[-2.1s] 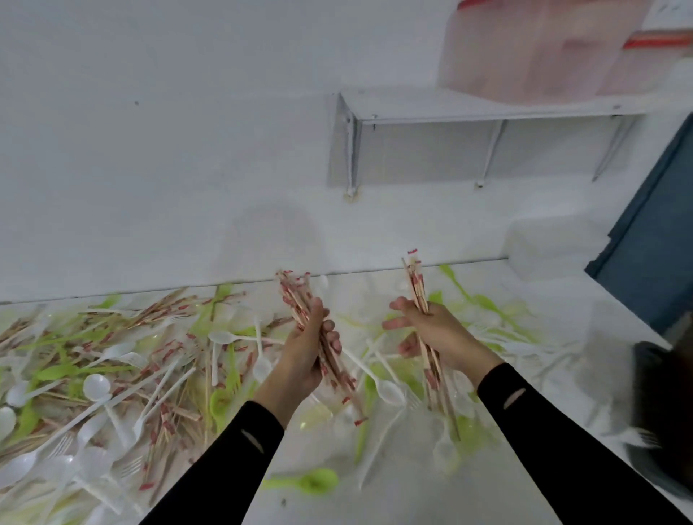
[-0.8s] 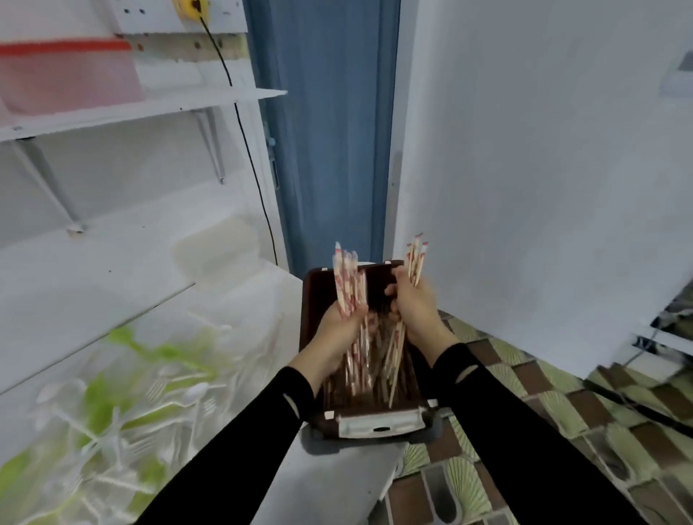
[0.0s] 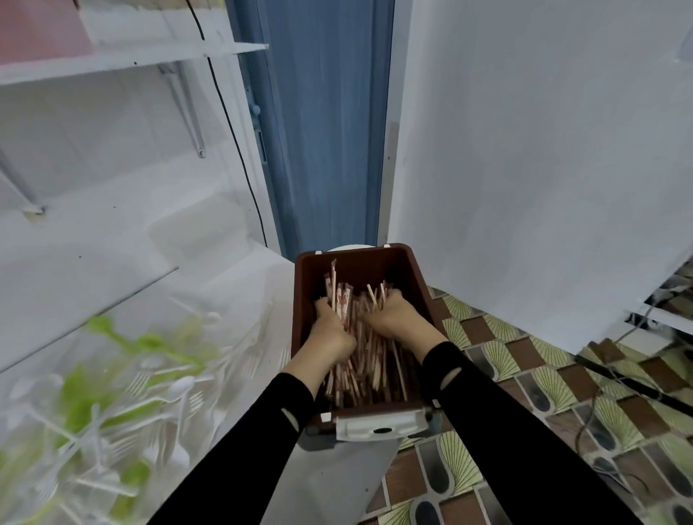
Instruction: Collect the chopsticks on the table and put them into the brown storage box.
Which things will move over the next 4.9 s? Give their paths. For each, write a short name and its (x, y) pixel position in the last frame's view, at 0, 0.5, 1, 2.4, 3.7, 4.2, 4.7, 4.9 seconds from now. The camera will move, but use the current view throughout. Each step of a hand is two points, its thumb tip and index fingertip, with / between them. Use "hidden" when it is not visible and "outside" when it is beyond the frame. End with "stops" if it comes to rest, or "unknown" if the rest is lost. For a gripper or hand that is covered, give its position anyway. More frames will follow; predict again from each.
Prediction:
left hand: (350, 334)/(325, 301) (353, 337)/(340, 281) (352, 350)/(338, 312) (352, 340)/(349, 316) outside outside outside outside
right hand: (359, 311)/(387, 296) (385, 294)/(385, 291) (360, 331)/(361, 309) (383, 320)/(382, 318) outside outside outside outside

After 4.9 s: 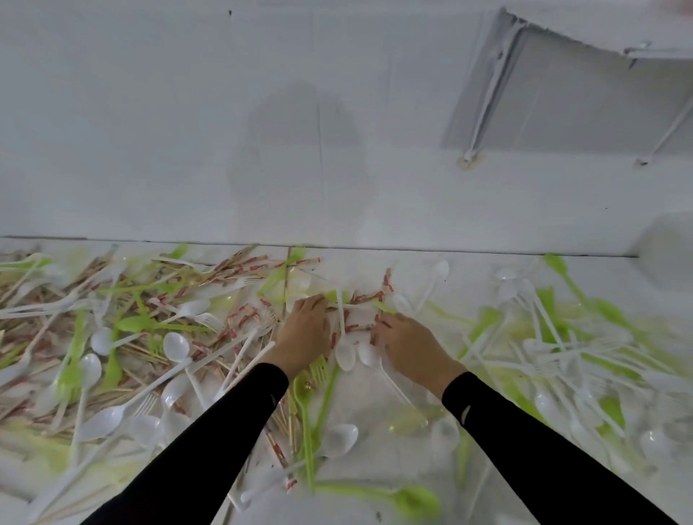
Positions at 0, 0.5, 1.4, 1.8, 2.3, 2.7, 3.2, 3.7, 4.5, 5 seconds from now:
bundle of wrapped chopsticks: hidden hidden (350, 322) (353, 319) (344, 271) (374, 346) (237, 312) (157, 445) (206, 384) (211, 352)
bundle of wrapped chopsticks: hidden hidden (407, 342) (401, 337) (457, 250) (458, 305) (407, 350) (316, 419) (301, 412) (319, 354)
left hand: (327, 314)/(325, 294) (328, 307)/(333, 293) (339, 337)/(350, 326) (343, 337)/(353, 327) (360, 277)/(358, 275) (367, 356)/(363, 358) (245, 300)/(256, 301) (168, 431)/(192, 430) (215, 393)/(222, 402) (211, 377)/(194, 385)
right hand: (391, 341)/(380, 337) (391, 347)/(393, 349) (415, 360)/(408, 358) (415, 337)/(402, 329) (446, 261)/(437, 255) (451, 293)/(437, 289) (399, 351)/(384, 354) (322, 427)/(313, 425) (300, 417)/(293, 405) (322, 361)/(333, 365)

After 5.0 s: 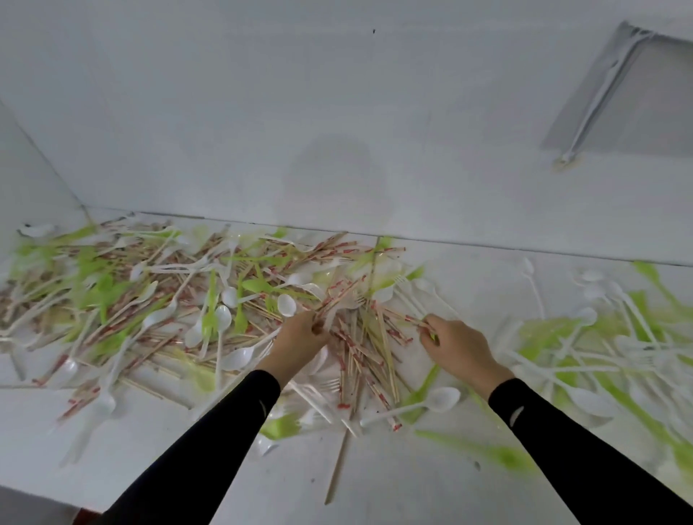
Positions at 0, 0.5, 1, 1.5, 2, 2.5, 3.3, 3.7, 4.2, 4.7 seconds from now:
bundle of wrapped chopsticks: (325, 311) (259, 289) (337, 302) (314, 299) (354, 319) (345, 370) (350, 339) (344, 249) (328, 280) (294, 248)
bundle of wrapped chopsticks: (417, 324) (347, 330) (408, 327) (421, 322) (425, 312) (411, 337) (438, 346) (450, 337) (381, 362) (400, 332)
left hand: (323, 333)/(312, 335) (269, 310)/(258, 305) (343, 311)/(331, 319) (310, 315)/(305, 313) (355, 331)/(341, 338) (333, 367)/(357, 366) (342, 331)/(357, 334) (348, 255)/(353, 252) (344, 288)/(345, 297) (319, 245)/(323, 261)
right hand: (420, 329)/(428, 335) (335, 337)/(347, 329) (405, 335)/(413, 339) (437, 327)/(422, 323) (424, 321)/(431, 329) (397, 350)/(410, 355) (415, 355)/(431, 360) (437, 336)/(448, 350) (362, 382)/(376, 382) (386, 340)/(399, 350)

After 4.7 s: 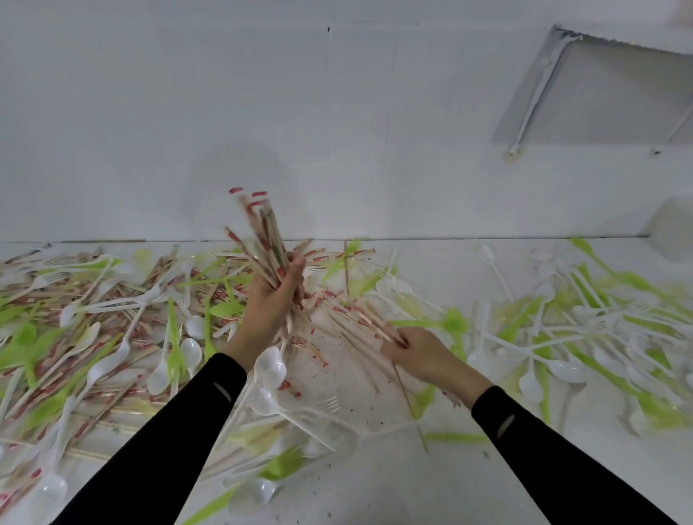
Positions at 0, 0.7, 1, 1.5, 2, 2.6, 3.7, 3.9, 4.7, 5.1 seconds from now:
bundle of wrapped chopsticks: (274, 265) (357, 368) (356, 366) (354, 370) (286, 260) (299, 301) (443, 290) (524, 292) outside outside
bundle of wrapped chopsticks: (395, 338) (366, 322) (366, 324) (373, 325) (390, 304) (345, 287) (539, 348) (651, 338) outside outside
left hand: (302, 259)/(307, 276) (342, 358)/(367, 346) (339, 364)/(356, 356) (344, 357)/(356, 357) (302, 264)/(313, 266) (323, 307)/(322, 303) (465, 276)/(467, 286) (552, 277)/(551, 292) outside outside
right hand: (382, 347)/(397, 356) (360, 327)/(368, 334) (368, 328)/(379, 325) (381, 335)/(387, 329) (376, 309)/(385, 317) (348, 291)/(354, 296) (502, 332)/(494, 351) (626, 306)/(603, 319) outside outside

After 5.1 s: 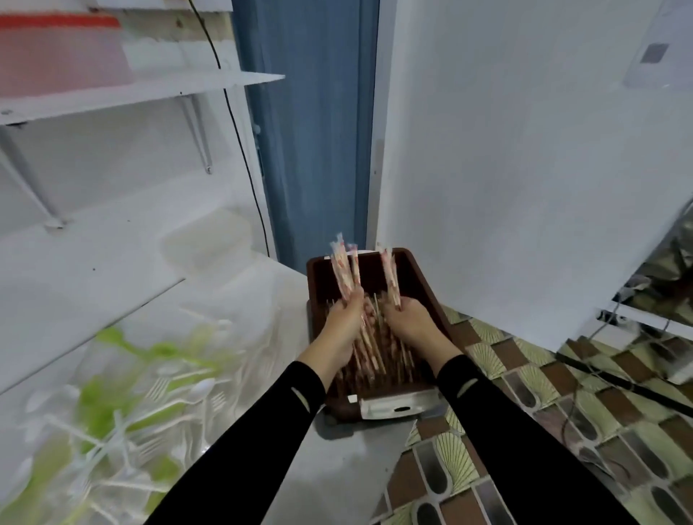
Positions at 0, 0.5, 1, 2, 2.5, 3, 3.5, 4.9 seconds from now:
bundle of wrapped chopsticks: (355, 308) (353, 321) (353, 323) hidden hidden hidden hidden hidden
bundle of wrapped chopsticks: (395, 303) (392, 315) (386, 321) hidden hidden hidden hidden hidden
left hand: (363, 287)/(374, 298) (369, 343)/(368, 294) (364, 345)/(363, 323) (143, 417)/(167, 403) outside unknown
right hand: (379, 295)/(379, 313) (389, 308)/(398, 303) (371, 332)/(390, 327) (202, 385)/(194, 385) outside unknown

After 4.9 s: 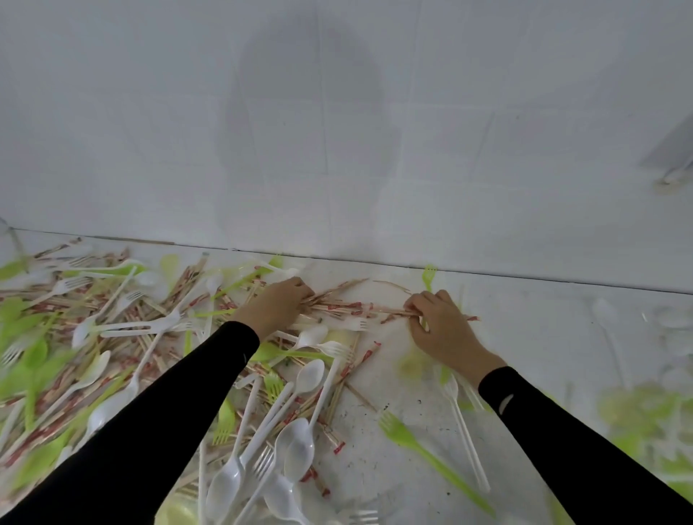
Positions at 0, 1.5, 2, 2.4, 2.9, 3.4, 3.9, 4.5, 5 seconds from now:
bundle of wrapped chopsticks: (314, 297) (239, 281) (256, 352) (198, 311) (272, 390) (326, 399) (330, 409) (221, 363) (235, 339)
bundle of wrapped chopsticks: (412, 314) (428, 310) (371, 381) (328, 403) (352, 420) (456, 393) (518, 350) (400, 364) (383, 374)
left hand: (305, 304)/(313, 291) (273, 288)/(261, 311) (286, 340)/(292, 368) (229, 309)/(245, 333) (281, 408)/(282, 405) (324, 417)/(313, 413) (322, 430)/(313, 416) (252, 364)/(248, 356) (262, 349)/(256, 362)
right hand: (412, 316)/(407, 314) (421, 309)/(406, 299) (340, 383)/(370, 411) (325, 412)/(336, 407) (360, 431)/(375, 430) (468, 411)/(477, 419) (472, 365)/(480, 366) (387, 369)/(385, 397) (378, 394)/(396, 399)

